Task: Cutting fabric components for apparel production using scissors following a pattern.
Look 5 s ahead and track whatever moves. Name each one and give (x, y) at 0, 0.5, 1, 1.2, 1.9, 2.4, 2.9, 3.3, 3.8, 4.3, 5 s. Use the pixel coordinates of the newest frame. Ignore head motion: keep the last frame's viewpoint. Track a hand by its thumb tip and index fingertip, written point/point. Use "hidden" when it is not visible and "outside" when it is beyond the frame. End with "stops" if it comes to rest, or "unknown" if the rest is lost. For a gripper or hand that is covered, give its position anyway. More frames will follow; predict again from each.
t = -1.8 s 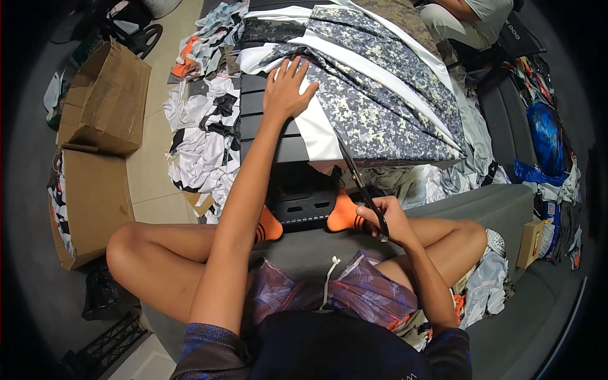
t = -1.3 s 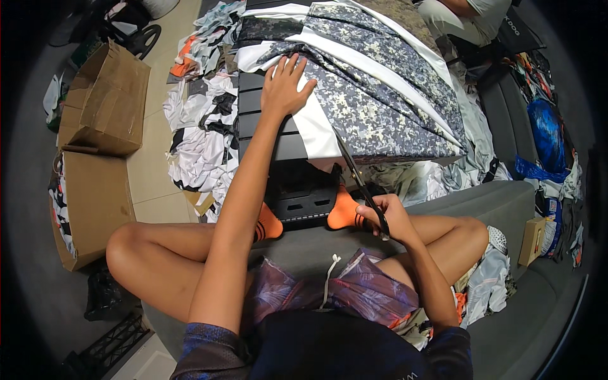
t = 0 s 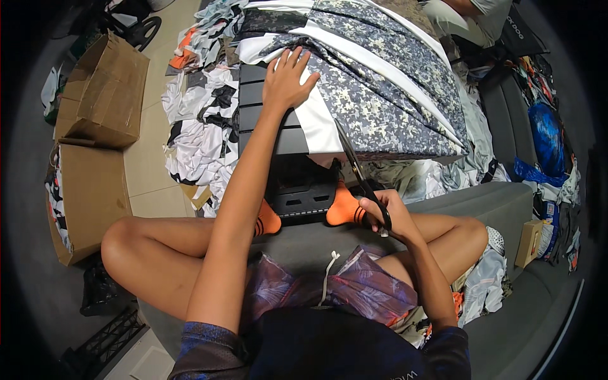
black tailor's scissors: (360, 177) (360, 177) (361, 177) (361, 177) (408, 93) (395, 99) (401, 95) (403, 97) (407, 97) (411, 100) (407, 108)
right hand: (360, 200)/(373, 217) (358, 201)/(370, 216) (359, 201)/(371, 217) (359, 201)/(371, 217) (397, 114)/(408, 127) (383, 121)/(399, 127) (383, 117)/(399, 125) (382, 118)/(399, 125) (384, 116)/(401, 125) (389, 118)/(407, 134) (391, 120)/(408, 135)

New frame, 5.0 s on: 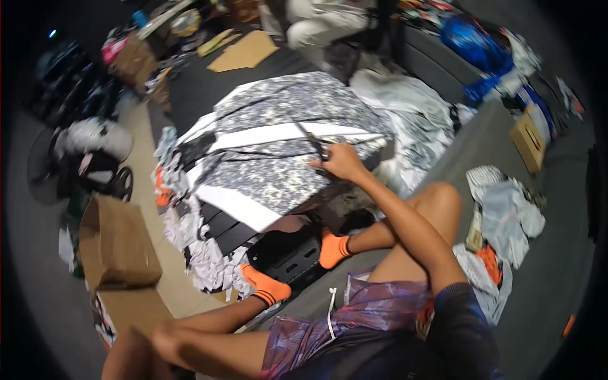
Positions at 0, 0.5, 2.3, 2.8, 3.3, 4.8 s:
left hand: (209, 246)/(208, 231) (224, 184)/(205, 168) unknown

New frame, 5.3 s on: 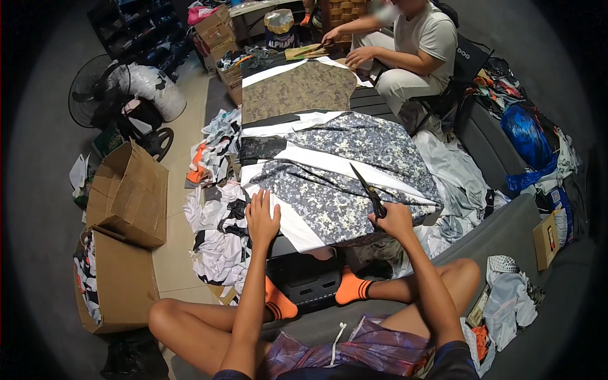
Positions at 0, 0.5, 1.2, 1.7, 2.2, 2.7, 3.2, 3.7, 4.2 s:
black tailor's scissors: (372, 195) (372, 194) (376, 201) (369, 277) (363, 273) (350, 266) (354, 267) stops
grey camouflage fabric with white borders: hidden (339, 173) (334, 179) (330, 183) (328, 181) (325, 180) (326, 180) (331, 185) (331, 186)
right hand: (369, 217)/(386, 218) (370, 217)/(386, 218) (372, 221)/(383, 228) (374, 291)/(377, 296) (370, 291)/(377, 297) (353, 284)/(366, 292) (358, 284)/(371, 295) (355, 287)/(367, 294) (354, 289)/(366, 296)

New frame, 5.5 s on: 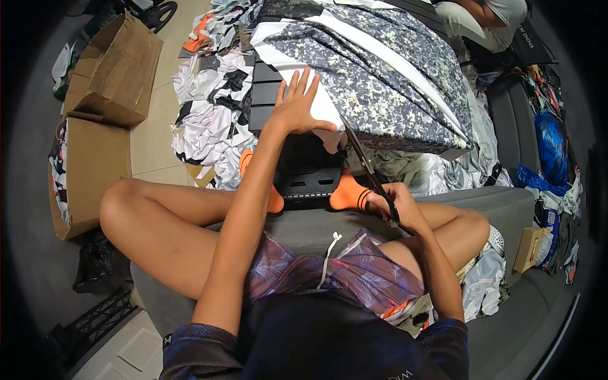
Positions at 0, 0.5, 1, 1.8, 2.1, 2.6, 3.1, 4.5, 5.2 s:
black tailor's scissors: (371, 178) (371, 178) (371, 177) (367, 169) (366, 167) (365, 166) (367, 164) (360, 159) (361, 163)
right hand: (366, 196)/(376, 208) (366, 197)/(376, 210) (369, 200)/(379, 212) (363, 186)/(377, 202) (362, 187)/(376, 202) (362, 188)/(376, 204) (370, 187)/(386, 206) (354, 179)/(372, 198) (360, 183)/(376, 202)

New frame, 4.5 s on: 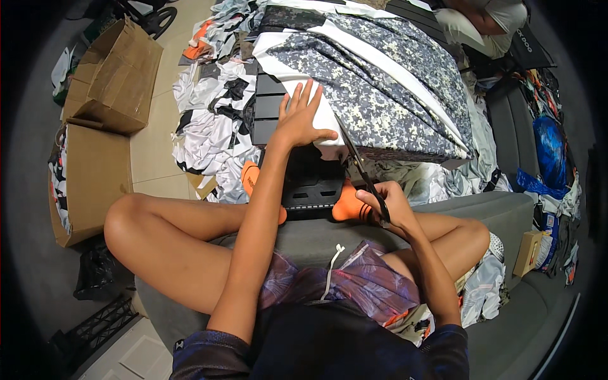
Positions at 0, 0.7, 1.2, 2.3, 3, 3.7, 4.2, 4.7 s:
black tailor's scissors: (363, 173) (364, 177) (364, 170) (361, 164) (361, 165) (362, 162) (358, 156) (356, 154)
right hand: (357, 193)/(375, 211) (363, 197)/(379, 215) (367, 188)/(385, 211) (357, 178)/(375, 202) (356, 178)/(376, 203) (364, 174)/(381, 201) (358, 167)/(373, 194) (356, 166)/(371, 192)

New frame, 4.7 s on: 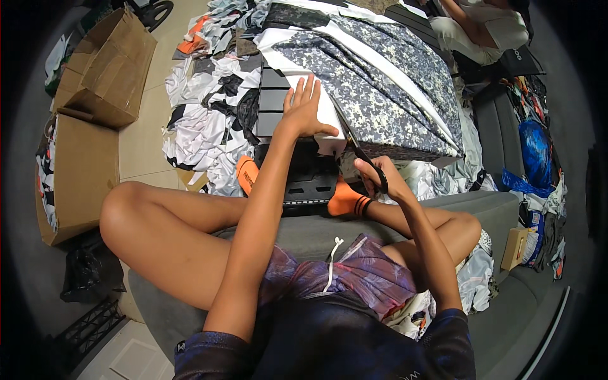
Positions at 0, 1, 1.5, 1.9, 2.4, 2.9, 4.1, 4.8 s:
black tailor's scissors: (356, 149) (361, 147) (357, 143) (357, 142) (361, 145) (389, 141) (407, 132) (405, 135)
grey camouflage fabric with white borders: hidden hidden (360, 75) (361, 76) (363, 76) (377, 74) (369, 72) (369, 74)
right hand: (357, 160)/(370, 186) (364, 158)/(380, 183) (355, 153)/(372, 175) (354, 152)/(372, 177) (363, 155)/(381, 182) (392, 160)/(404, 180) (399, 149)/(410, 167) (396, 152)/(407, 166)

